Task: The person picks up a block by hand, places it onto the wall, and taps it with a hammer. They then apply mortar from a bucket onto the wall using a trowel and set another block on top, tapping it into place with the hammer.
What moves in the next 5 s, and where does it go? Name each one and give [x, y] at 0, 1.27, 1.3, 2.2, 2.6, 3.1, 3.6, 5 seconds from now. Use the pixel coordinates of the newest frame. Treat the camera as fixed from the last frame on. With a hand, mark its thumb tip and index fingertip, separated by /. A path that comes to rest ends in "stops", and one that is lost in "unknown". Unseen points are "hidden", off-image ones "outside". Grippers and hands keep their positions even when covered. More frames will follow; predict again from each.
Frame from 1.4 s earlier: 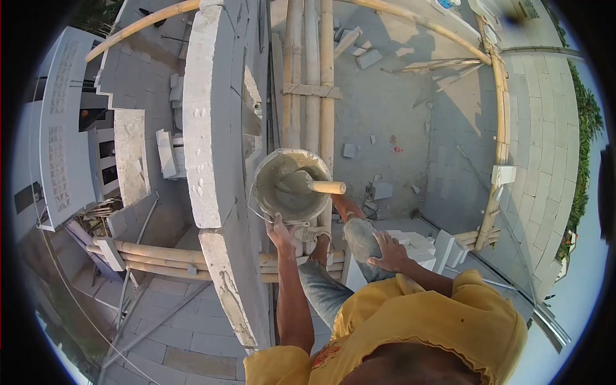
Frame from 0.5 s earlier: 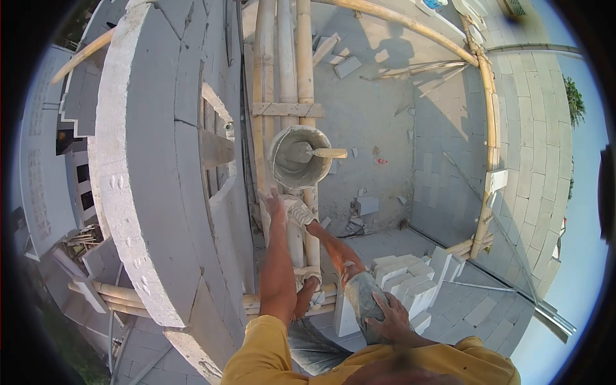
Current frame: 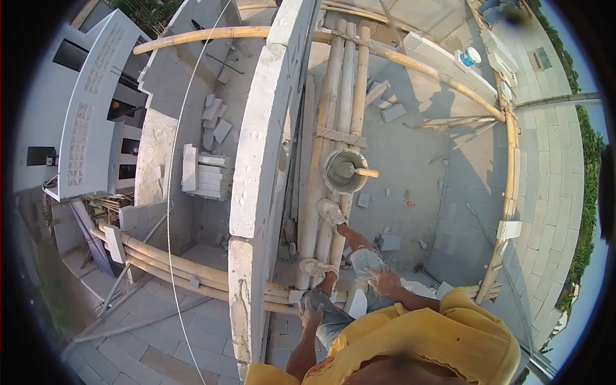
long white concrete block: [356, 303] [356, 303] [356, 303] [356, 303] [356, 303] [356, 303] [356, 303] [370, 311]
left hand: [323, 303]/[306, 297] [375, 344]/[380, 335] [376, 347]/[381, 336] [451, 317]/[454, 300] [539, 369]/[548, 352] [463, 351]/[463, 338] [395, 294]/[387, 287] [383, 302]/[373, 296]
right hand: [371, 283]/[368, 267] [311, 343]/[304, 344] [309, 340]/[302, 342] [290, 362]/[287, 364] [285, 343]/[288, 344] [304, 381]/[302, 378] [345, 358]/[340, 356] [362, 329]/[374, 328]

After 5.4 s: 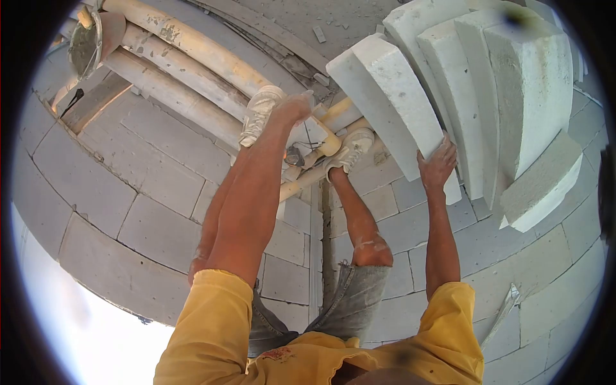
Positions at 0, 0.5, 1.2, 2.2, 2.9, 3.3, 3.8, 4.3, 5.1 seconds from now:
long white concrete block: [404, 101] [406, 106] [407, 107] [406, 106] [406, 106] [405, 105] [404, 104] [410, 114] [425, 139]
claw hammer with wooden handle: hidden hidden hidden hidden hidden hidden [307, 38] [283, 12] [557, 133]
left hand: [305, 109]/[307, 93] [307, 146]/[302, 117] [307, 109]/[297, 84] [307, 105]/[297, 83] [299, 90]/[288, 73] [292, 68]/[283, 53] [307, 48]/[297, 16] [276, 17]/[263, 11] [514, 121]/[539, 150]
right hand: [421, 152]/[446, 131] [422, 152]/[447, 130] [422, 153]/[447, 129] [421, 153]/[447, 129] [421, 154]/[447, 129] [421, 152]/[447, 130] [421, 153]/[448, 131] [423, 157]/[447, 131] [435, 153]/[447, 132]

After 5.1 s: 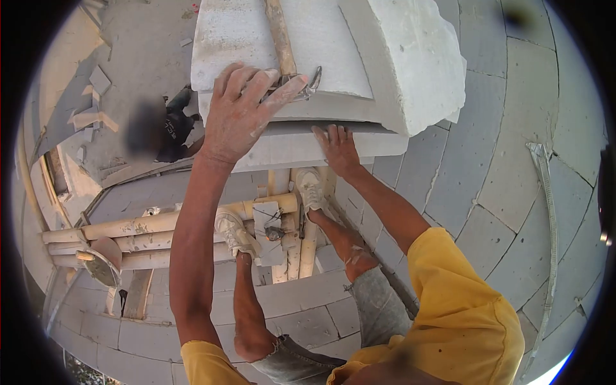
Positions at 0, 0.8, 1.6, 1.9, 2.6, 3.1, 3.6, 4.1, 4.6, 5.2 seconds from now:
long white concrete block: [313, 146] [299, 145] [318, 285] [275, 332] outside outside outside outside outside outside
claw hammer with wooden handle: [284, 50] [308, 26] [308, 26] [308, 26] hidden hidden hidden hidden hidden hidden
left hand: [270, 100]/[307, 78] [216, 274]/[194, 256] outside outside outside outside outside outside outside outside
right hand: [329, 146]/[316, 126] [326, 153]/[311, 123] [391, 302]/[389, 256] [359, 339]/[333, 327] unknown

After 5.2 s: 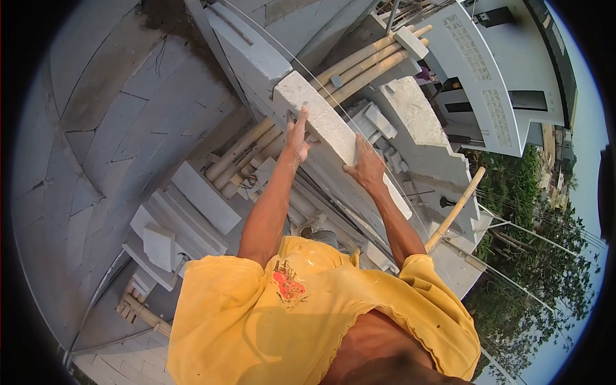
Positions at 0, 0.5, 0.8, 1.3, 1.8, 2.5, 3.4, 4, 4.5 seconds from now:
long white concrete block: [330, 132] [340, 142] [346, 158] [352, 166] [350, 163] [351, 165] [352, 168] [352, 167] [351, 159]
left hand: [307, 108]/[290, 113] [306, 106]/[298, 108] [318, 103]/[306, 106] [319, 105]/[311, 107] [318, 104]/[312, 105] [324, 107]/[317, 110] [321, 105]/[315, 111] [320, 105]/[315, 111] [309, 146]/[274, 143]
right hand: [347, 168]/[359, 133] [346, 171]/[362, 133] [388, 224]/[407, 195] [393, 224]/[407, 201] [394, 226]/[409, 202] [396, 223]/[409, 200] [395, 224]/[409, 201] [398, 224]/[410, 202] [391, 224]/[408, 199]

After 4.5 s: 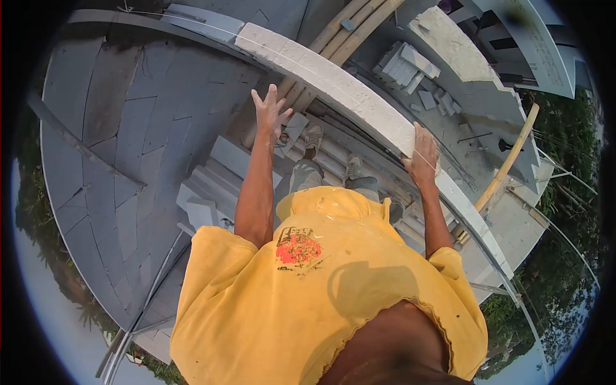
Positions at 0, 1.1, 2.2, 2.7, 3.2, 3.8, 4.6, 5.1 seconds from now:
claw hammer with wooden handle: hidden [221, 228] [325, 184] [421, 213] [416, 189] [414, 197] [408, 187] [410, 188]
left hand: [274, 85]/[253, 94] [229, 217]/[219, 224] [299, 161]/[321, 155] [335, 116]/[369, 85] [334, 102]/[364, 80] stops
right hand: [405, 158]/[417, 124] [361, 125]/[368, 108] [330, 201]/[336, 178] [422, 211]/[416, 206] [425, 190]/[422, 187] [418, 196]/[415, 191] [410, 185]/[406, 181] [418, 183]/[416, 177]

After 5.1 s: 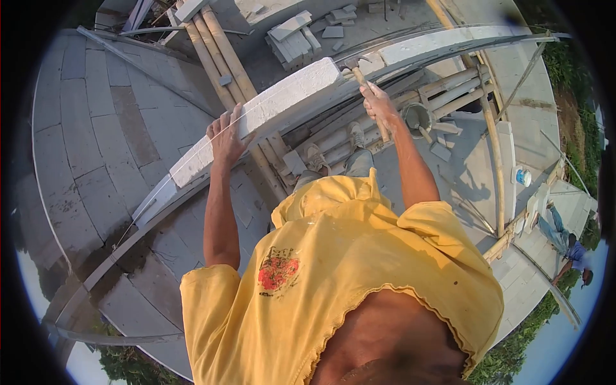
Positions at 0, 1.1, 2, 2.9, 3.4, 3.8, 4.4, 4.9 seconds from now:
claw hammer with wooden handle: [367, 94] [195, 170] [245, 131] [326, 88] [271, 104] [287, 111] [409, 76] [399, 76]
left hand: [254, 132]/[241, 101] [187, 187]/[174, 166] [190, 186]/[174, 162] [258, 132]/[250, 102] [196, 180]/[181, 155] [191, 182]/[175, 161] [273, 123]/[270, 87] [272, 123]/[270, 88]
right hand: [361, 85]/[360, 83] [218, 174]/[196, 164] [266, 147]/[250, 124] [335, 114]/[333, 89] [285, 122]/[277, 97] [296, 132]/[300, 112] [410, 71]/[410, 69] [394, 70]/[397, 70]

